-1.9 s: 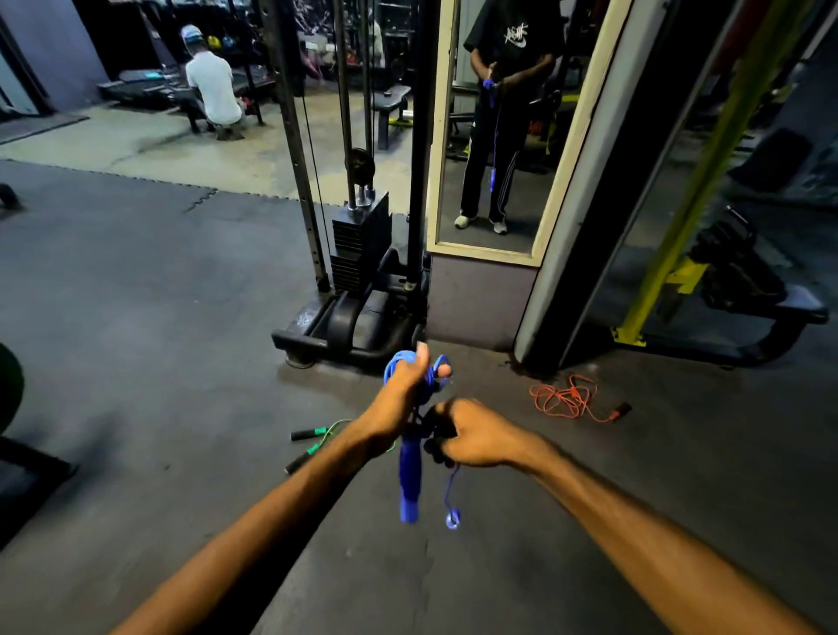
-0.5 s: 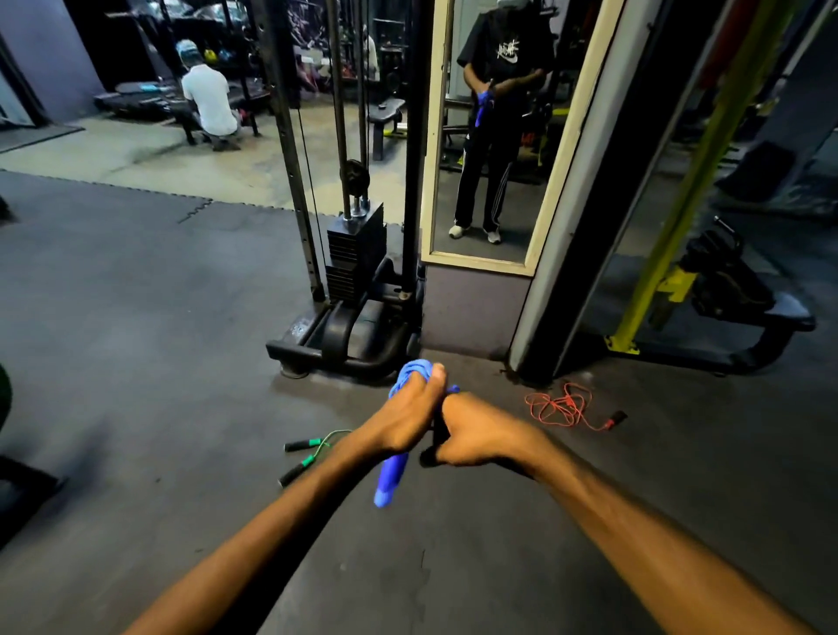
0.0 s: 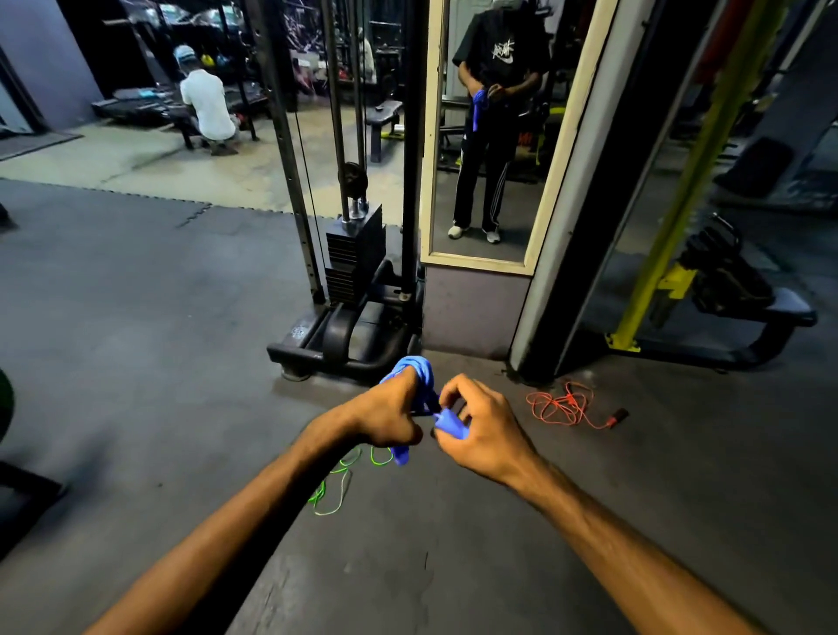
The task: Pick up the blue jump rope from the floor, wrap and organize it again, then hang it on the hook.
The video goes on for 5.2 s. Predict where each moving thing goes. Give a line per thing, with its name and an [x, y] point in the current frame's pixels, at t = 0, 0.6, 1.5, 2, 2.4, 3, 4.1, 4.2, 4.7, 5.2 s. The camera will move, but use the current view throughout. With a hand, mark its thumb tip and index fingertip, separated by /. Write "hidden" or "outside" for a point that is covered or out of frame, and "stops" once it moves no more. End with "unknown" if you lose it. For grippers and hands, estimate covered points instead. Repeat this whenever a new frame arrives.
blue jump rope with blue handles: [419, 395] [419, 350] [401, 252] [477, 176] [526, 62] outside outside outside outside outside
left hand: [410, 432]/[419, 398] [454, 356]/[457, 346] [434, 239]/[431, 248] [482, 153]/[478, 162] [522, 49]/[528, 47] outside outside outside outside outside
right hand: [441, 427]/[447, 409] [443, 361]/[454, 311] [434, 255]/[410, 238] [481, 170]/[475, 173] [535, 52]/[525, 48] outside outside outside outside outside

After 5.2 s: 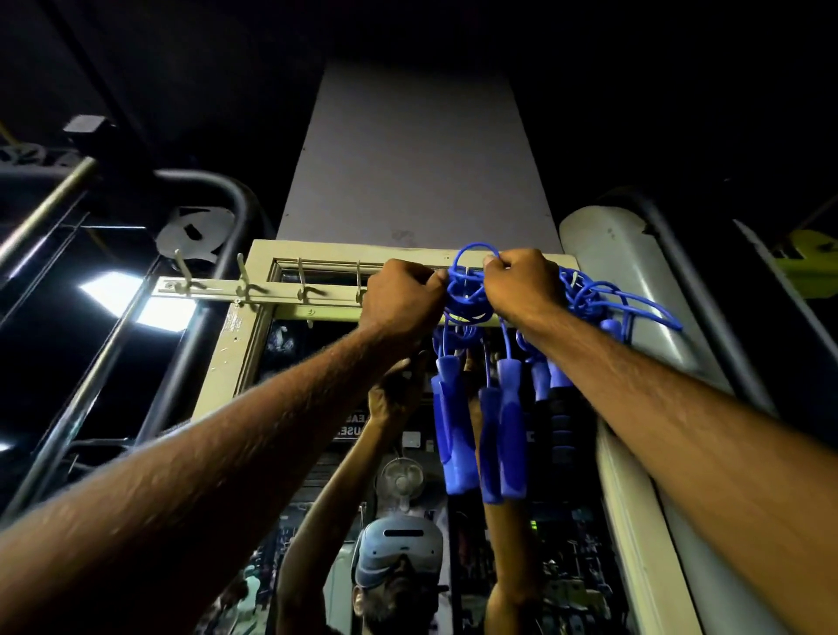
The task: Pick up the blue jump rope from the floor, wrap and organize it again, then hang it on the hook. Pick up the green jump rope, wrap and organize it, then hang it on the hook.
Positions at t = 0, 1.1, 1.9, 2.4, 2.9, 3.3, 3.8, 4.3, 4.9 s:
blue jump rope with blue handles: [471, 327] [535, 578] hidden hidden hidden hidden hidden hidden hidden

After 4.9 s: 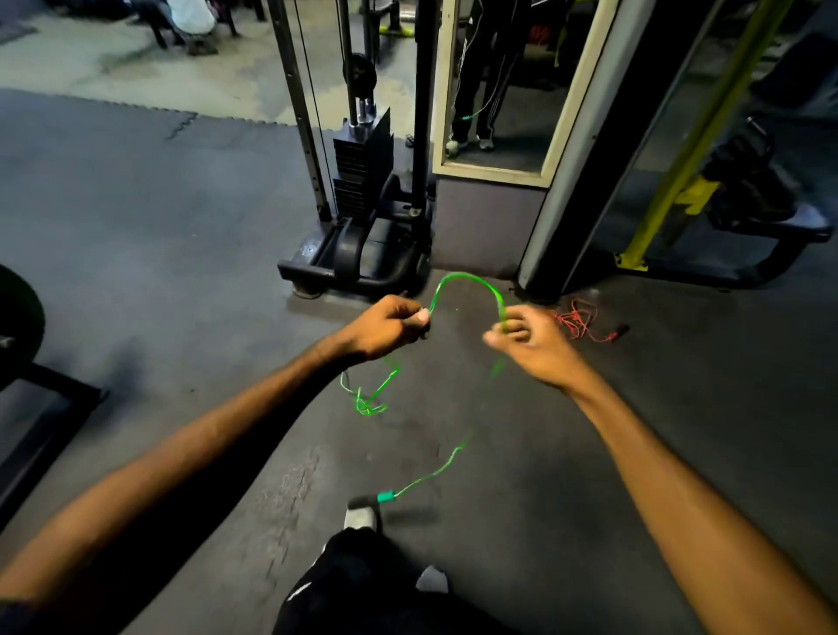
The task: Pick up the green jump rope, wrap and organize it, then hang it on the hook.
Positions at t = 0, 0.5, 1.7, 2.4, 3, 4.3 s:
green jump rope with black handles: [426, 354] [415, 459] [392, 618] outside [421, 629] [373, 613]
left hand: [431, 314]/[422, 338] [453, 352]/[442, 391] [422, 434]/[396, 477] [464, 429]/[459, 470] [451, 405]/[442, 448] [401, 411]/[395, 455]
right hand: [489, 339]/[496, 323] [467, 383]/[464, 382] [479, 476]/[487, 413] [482, 451]/[467, 448] [464, 439]/[451, 427] [422, 451]/[413, 418]

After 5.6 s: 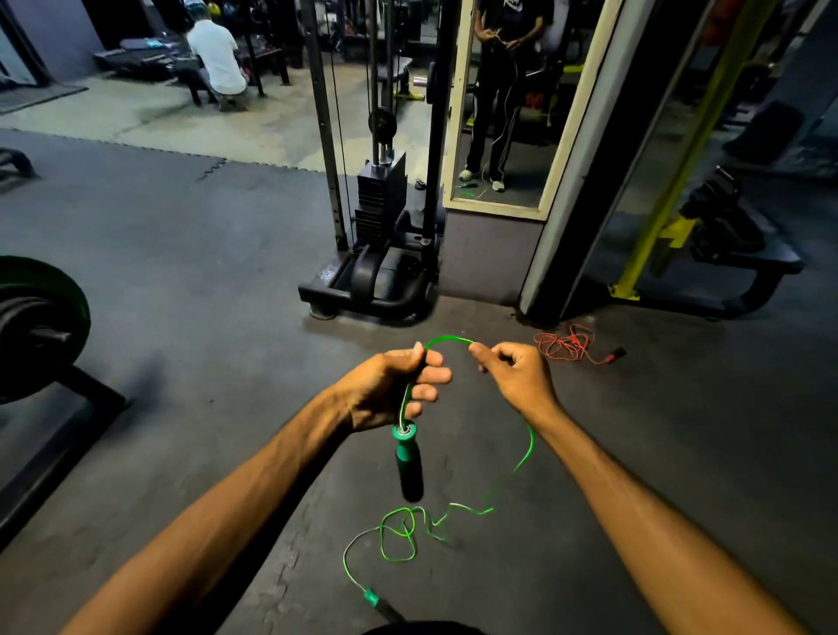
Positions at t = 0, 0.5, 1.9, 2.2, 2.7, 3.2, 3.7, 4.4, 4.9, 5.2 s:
green jump rope with black handles: [412, 439] [423, 438] [428, 398] [420, 398] [438, 396] [427, 376] [441, 397] [441, 373] [424, 419] [433, 381]
left hand: [429, 349]/[442, 365] [419, 378]/[437, 353] [403, 313]/[402, 339] [438, 352]/[445, 349] [451, 318]/[470, 367] [436, 337]/[448, 320] [438, 312]/[475, 396] [426, 298]/[471, 379] [444, 356]/[441, 409] [420, 304]/[460, 361]
right hand: [475, 343]/[484, 371] [432, 417]/[428, 413] [441, 407]/[442, 434] [435, 421]/[454, 421] [463, 336]/[467, 337] [444, 409]/[441, 413] [471, 342]/[483, 343] [453, 336]/[464, 346] [447, 407]/[453, 405] [450, 350]/[445, 377]

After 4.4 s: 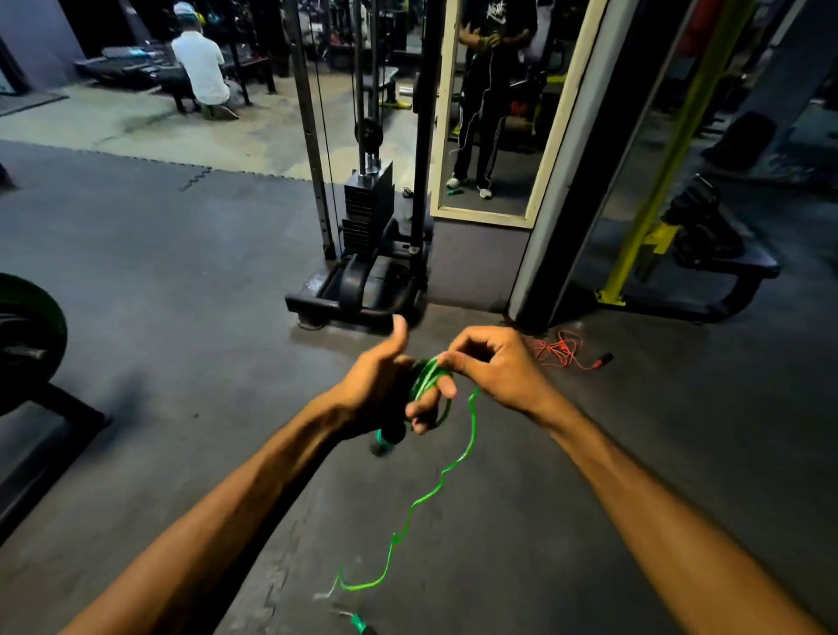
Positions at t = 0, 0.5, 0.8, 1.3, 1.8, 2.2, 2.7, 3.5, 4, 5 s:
green jump rope with black handles: [427, 393] [411, 440] [420, 401] [399, 403] [419, 428] [416, 419] [424, 421] [411, 403] [418, 390] [382, 384]
left hand: [411, 317]/[457, 399] [431, 375]/[429, 428] [405, 323]/[446, 381] [418, 372]/[426, 370] [445, 413]/[449, 427] [432, 438]/[446, 411] [458, 376]/[448, 413] [430, 401]/[433, 407] [422, 332]/[436, 358] [403, 361]/[412, 354]
right hand: [439, 354]/[450, 364] [434, 427]/[441, 425] [437, 367]/[432, 395] [425, 465]/[432, 464] [438, 390]/[443, 400] [435, 395]/[436, 391] [437, 367]/[437, 375] [433, 407]/[428, 403] [439, 336]/[441, 352] [406, 450]/[411, 462]

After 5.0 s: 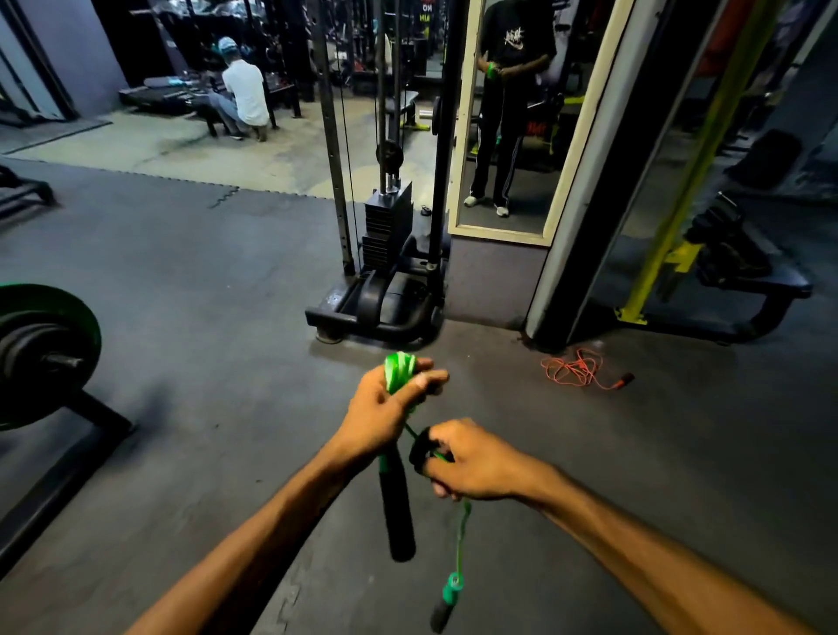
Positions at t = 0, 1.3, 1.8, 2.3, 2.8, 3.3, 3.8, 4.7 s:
green jump rope with black handles: [402, 399] [434, 412] [419, 392] [461, 379] [510, 339] [490, 239] [481, 128] outside
left hand: [423, 377]/[432, 370] [424, 351]/[457, 367] [402, 322]/[400, 363] [475, 326]/[468, 361] [524, 295]/[524, 317] [502, 210]/[506, 219] [481, 103]/[478, 107] outside
right hand: [425, 465]/[430, 477] [456, 414]/[451, 427] [431, 412]/[424, 440] [475, 338]/[454, 357] [518, 307]/[500, 321] [505, 217]/[490, 217] [491, 105]/[483, 116] outside

